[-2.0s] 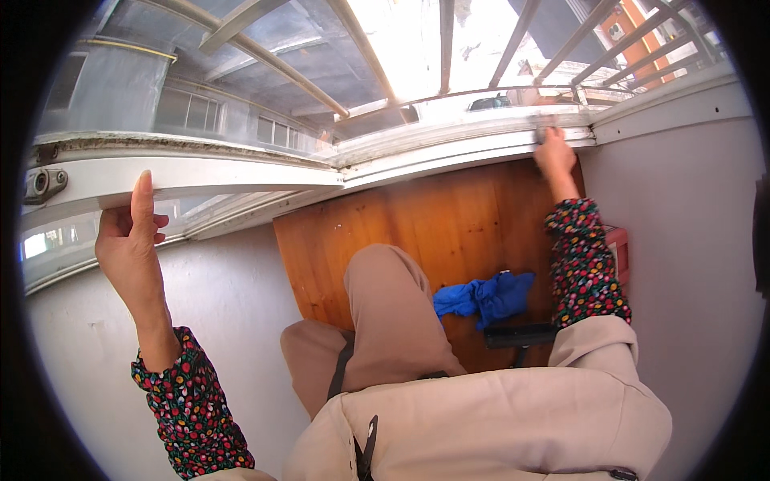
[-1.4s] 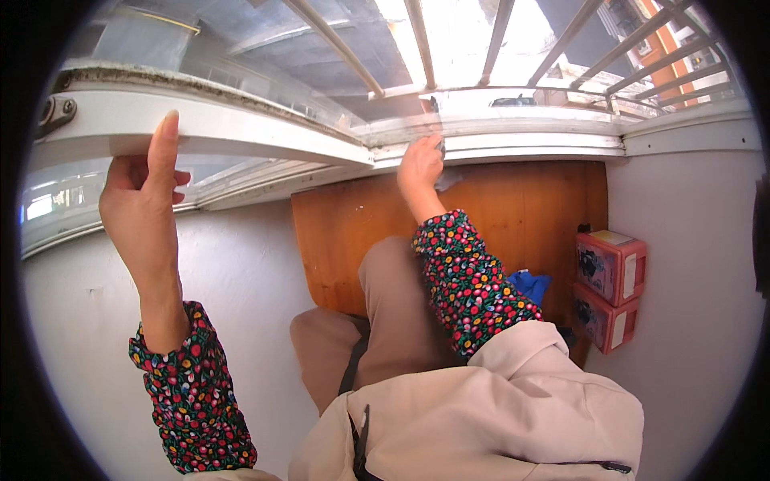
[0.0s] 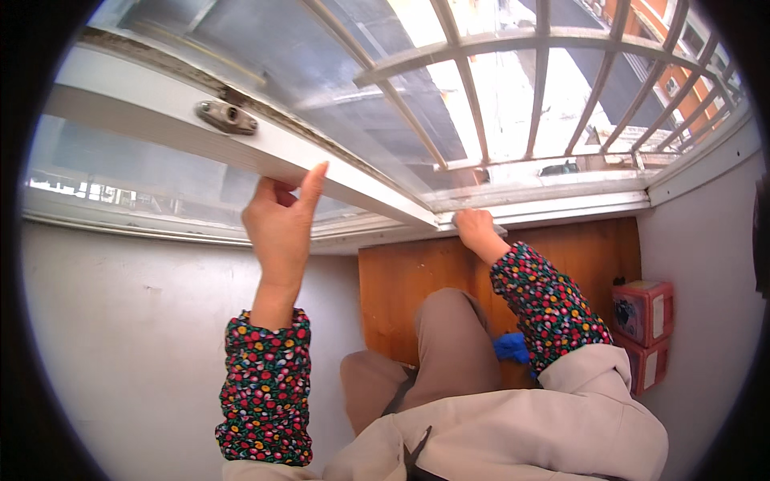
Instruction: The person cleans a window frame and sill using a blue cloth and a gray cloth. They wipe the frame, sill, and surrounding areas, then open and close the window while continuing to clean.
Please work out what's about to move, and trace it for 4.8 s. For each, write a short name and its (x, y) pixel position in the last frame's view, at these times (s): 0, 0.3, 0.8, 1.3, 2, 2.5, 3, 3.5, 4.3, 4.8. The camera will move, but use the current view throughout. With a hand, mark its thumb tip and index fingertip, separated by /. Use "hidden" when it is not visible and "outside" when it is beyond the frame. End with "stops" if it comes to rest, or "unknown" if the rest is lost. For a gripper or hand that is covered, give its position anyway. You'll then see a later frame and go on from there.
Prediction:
gray cloth: (479, 227) (388, 190) (302, 117) (305, 113) (288, 101) (291, 109) (312, 124) (288, 112) (359, 165) (393, 179)
left hand: (320, 168)/(302, 179) (297, 122)/(283, 134) (296, 122)/(283, 130) (293, 123)/(283, 129) (292, 127)/(283, 131) (287, 128)/(280, 132) (293, 124)/(281, 132) (284, 131)/(278, 133) (291, 126)/(278, 135) (284, 123)/(271, 134)
right hand: (464, 227)/(462, 225) (397, 186)/(382, 172) (304, 116)/(296, 84) (319, 106)/(292, 78) (293, 95)/(284, 66) (293, 91)/(295, 75) (306, 101)/(324, 92) (294, 99)/(288, 78) (358, 145)/(349, 126) (399, 177)/(393, 162)

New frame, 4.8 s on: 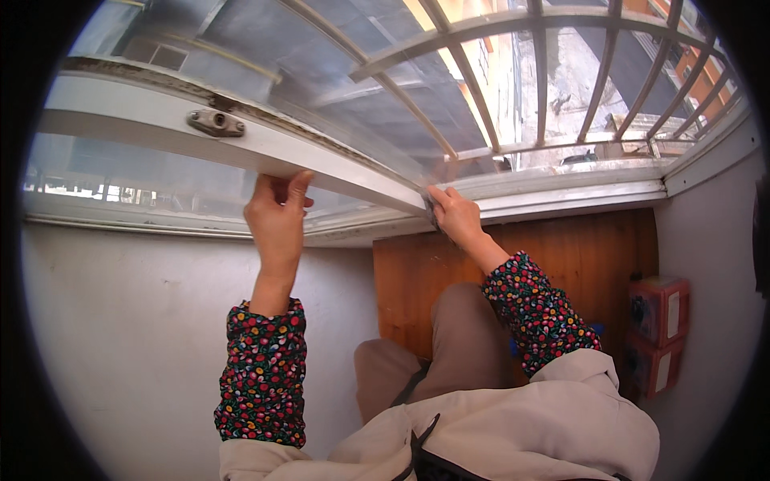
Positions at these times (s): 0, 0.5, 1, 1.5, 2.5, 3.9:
gray cloth: (431, 209) (456, 230) (446, 237) (343, 258) (500, 232) (566, 230)
left hand: (307, 168)/(295, 176) (327, 166)/(299, 177) (319, 170)/(298, 179) stops
right hand: (437, 206)/(430, 191) (462, 221)/(461, 214) (448, 245)/(448, 225) (354, 276)/(353, 242) (470, 224)/(472, 220) (576, 231)/(569, 222)

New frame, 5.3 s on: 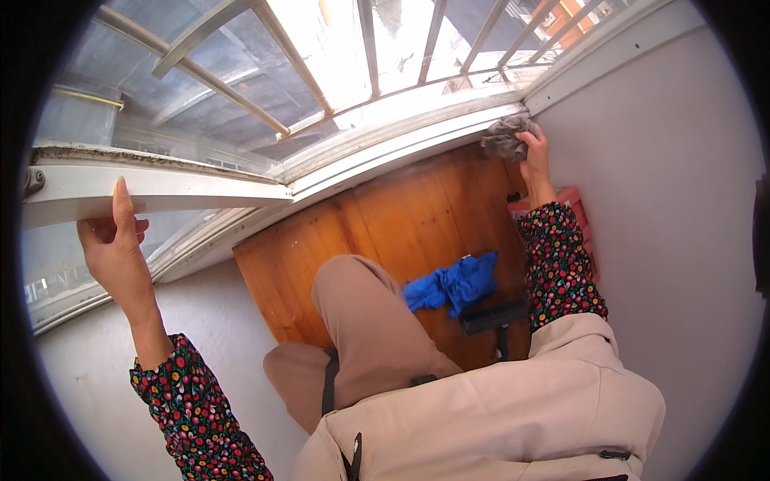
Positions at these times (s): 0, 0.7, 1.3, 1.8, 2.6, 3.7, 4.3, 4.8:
gray cloth: (505, 137) (520, 132) (456, 160) (521, 128) (515, 124) (536, 128) (470, 142) (300, 194)
left hand: (121, 182)/(113, 193) (113, 219)/(112, 224) (124, 158)/(114, 179) (108, 211)/(105, 216) (105, 234)/(107, 236) (105, 224)/(105, 228) (105, 225)/(106, 228) (108, 213)/(105, 214)
right hand: (518, 132)/(517, 125) (532, 123)/(534, 110) (493, 135)/(479, 119) (532, 120)/(536, 114) (518, 136)/(521, 121) (540, 139)/(547, 127) (472, 159)/(481, 146) (310, 207)/(312, 193)

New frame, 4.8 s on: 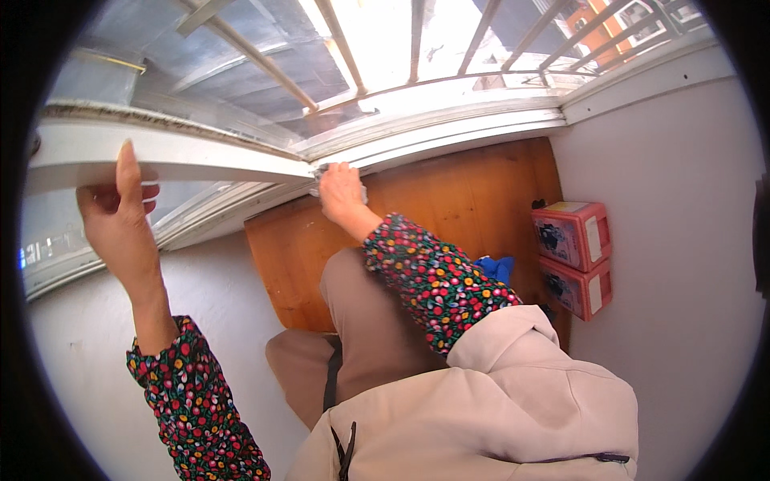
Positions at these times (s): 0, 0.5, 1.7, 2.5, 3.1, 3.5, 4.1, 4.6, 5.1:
gray cloth: (322, 179) (421, 141) (324, 176) (325, 174) (322, 175) (337, 175) (324, 178) (351, 183) (545, 122)
left hand: (129, 148)/(121, 158) (134, 137)/(124, 155) (135, 134)/(124, 154) (140, 134)/(123, 156) (143, 128)/(123, 150) (146, 133)/(129, 152) (142, 128)/(127, 149) (133, 136)/(122, 153) (126, 143)/(119, 157)
right hand: (332, 193)/(335, 179) (427, 152)/(426, 131) (334, 185)/(321, 167) (334, 182)/(323, 171) (334, 183)/(321, 170) (355, 184)/(341, 169) (342, 192)/(336, 183) (365, 190)/(353, 172) (553, 134)/(555, 120)

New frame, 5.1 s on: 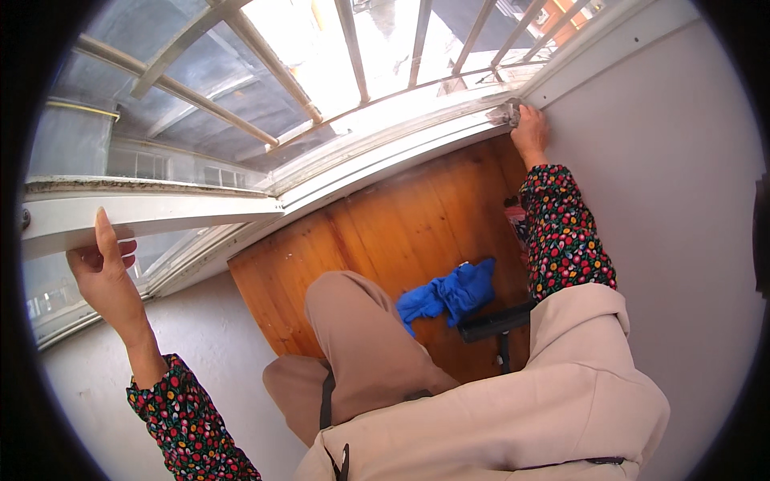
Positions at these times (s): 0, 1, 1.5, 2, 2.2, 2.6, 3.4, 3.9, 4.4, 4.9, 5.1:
gray cloth: (507, 114) (482, 119) (501, 117) (482, 119) (456, 128) (431, 150) (448, 143) (459, 138) hidden hidden hidden
right hand: (517, 125)/(516, 110) (495, 132)/(499, 120) (511, 128)/(515, 117) (489, 128)/(490, 116) (466, 139)/(464, 123) (445, 158)/(441, 140) (504, 129)/(509, 120) (470, 146)/(473, 130) (508, 137)/(512, 124) (412, 175)/(415, 156) (340, 204)/(342, 189)

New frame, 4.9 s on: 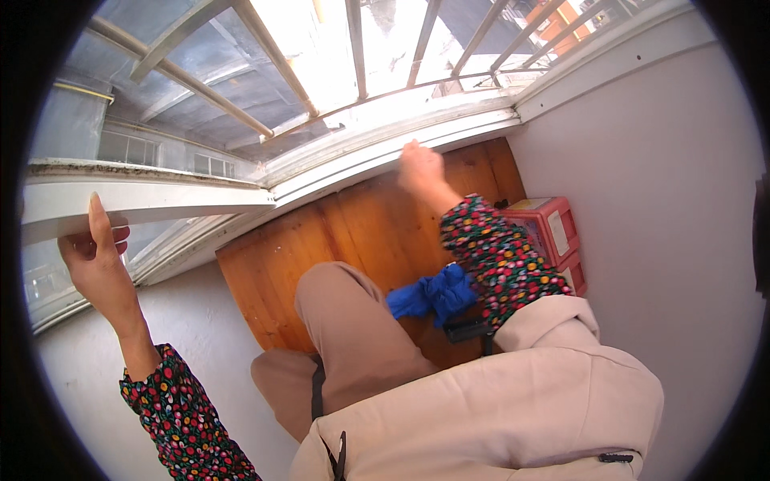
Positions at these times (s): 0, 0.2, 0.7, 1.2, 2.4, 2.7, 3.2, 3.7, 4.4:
gray cloth: hidden hidden (278, 213) (202, 275) (168, 284) (169, 283) (167, 261) (163, 269) (177, 275)
blue cloth: (436, 295) (436, 295) (436, 295) (436, 295) (436, 295) (436, 295) (436, 295) (436, 295) (235, 156)
left hand: (96, 199)/(92, 210) (100, 194)/(94, 205) (107, 183)/(97, 197) (116, 179)/(103, 194) (151, 181)/(128, 181) (140, 181)/(125, 187) (139, 184)/(131, 188) (123, 176)/(127, 191) (138, 180)/(128, 195)
right hand: (406, 174)/(410, 156) (334, 199)/(335, 184) (284, 223)/(283, 209) (213, 287)/(190, 255) (157, 283)/(144, 214) (171, 310)/(152, 218) (160, 274)/(158, 232) (417, 271)/(440, 244) (319, 158)/(305, 119)

